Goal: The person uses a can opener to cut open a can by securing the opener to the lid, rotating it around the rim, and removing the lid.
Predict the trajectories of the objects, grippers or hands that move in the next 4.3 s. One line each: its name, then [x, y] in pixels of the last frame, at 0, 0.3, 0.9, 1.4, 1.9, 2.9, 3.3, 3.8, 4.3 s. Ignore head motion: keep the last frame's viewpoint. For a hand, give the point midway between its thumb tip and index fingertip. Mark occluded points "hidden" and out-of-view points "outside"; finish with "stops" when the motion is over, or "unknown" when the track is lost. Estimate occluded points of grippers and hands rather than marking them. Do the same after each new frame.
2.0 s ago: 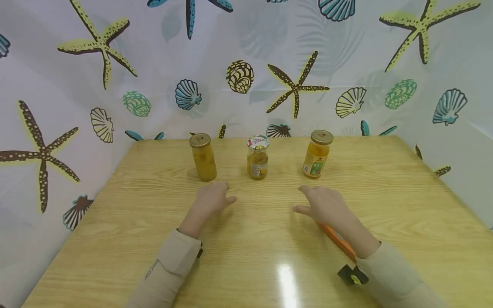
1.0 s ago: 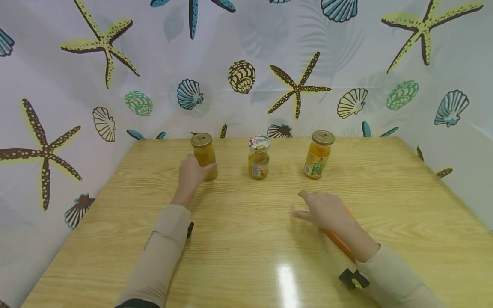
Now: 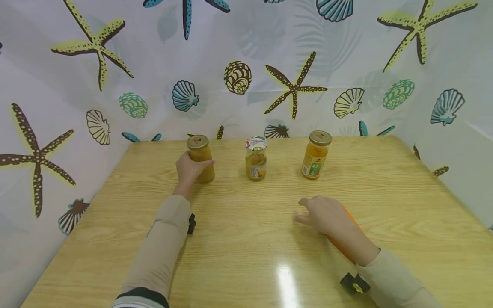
tall glass jar of yellow fruit: [202, 161] [202, 162] [203, 164] [209, 170] [229, 177] [260, 201] [263, 203] stops
gold metal jar lid: [198, 142] [198, 143] [198, 145] [204, 148] [226, 158] [259, 182] [263, 183] [269, 185] [268, 182]
left hand: [208, 156] [209, 157] [210, 159] [217, 164] [236, 173] [267, 197] [270, 197] stops

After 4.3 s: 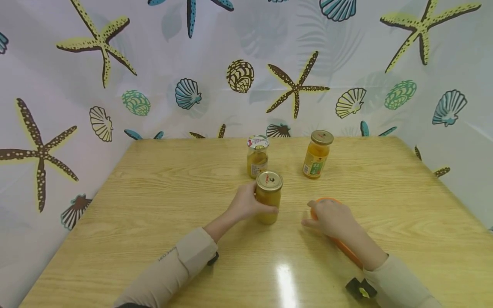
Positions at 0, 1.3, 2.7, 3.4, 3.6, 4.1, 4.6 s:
orange and gray jar opener: [346, 243] [346, 243] [346, 234] [341, 221] [341, 216] [319, 197] [306, 185]
right hand: [305, 211] [348, 245] [360, 254] [358, 236] [354, 229] [328, 204] [314, 196]

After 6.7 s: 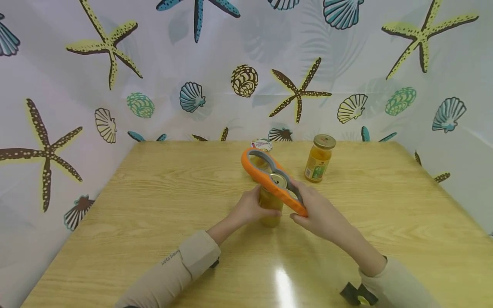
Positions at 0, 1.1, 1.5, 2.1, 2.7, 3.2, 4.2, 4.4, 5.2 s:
right hand: [290, 196] [287, 192] [286, 192] [281, 183] stops

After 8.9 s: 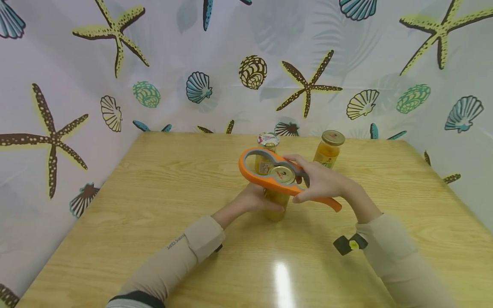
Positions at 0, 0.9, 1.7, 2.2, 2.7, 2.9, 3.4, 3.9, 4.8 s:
tall glass jar of yellow fruit: [277, 198] [277, 197] [258, 183] [245, 169] [233, 156] [230, 152] [228, 152] stops
gold metal jar lid: [282, 175] [304, 175] [312, 176] [314, 179] [314, 182] [312, 183] stops
orange and gray jar opener: [290, 178] [311, 179] [321, 182] [323, 184] [323, 186] [321, 186] [320, 190] stops
left hand: [282, 192] [281, 193] [264, 180] [251, 167] [240, 155] [236, 151] [234, 150] [231, 151] [225, 146]
right hand: [287, 176] [307, 177] [316, 178] [317, 181] [317, 183] [315, 184] [316, 188] stops

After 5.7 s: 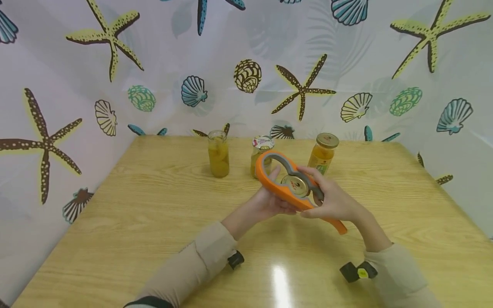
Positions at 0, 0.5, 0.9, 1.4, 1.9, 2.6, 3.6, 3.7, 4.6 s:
gold metal jar lid: [294, 186] [291, 188] [291, 192] [283, 181] [268, 185] [252, 190] [223, 189] stops
left hand: [290, 179] [293, 170] [292, 172] [285, 171] [278, 180] [256, 184] [228, 186] stops

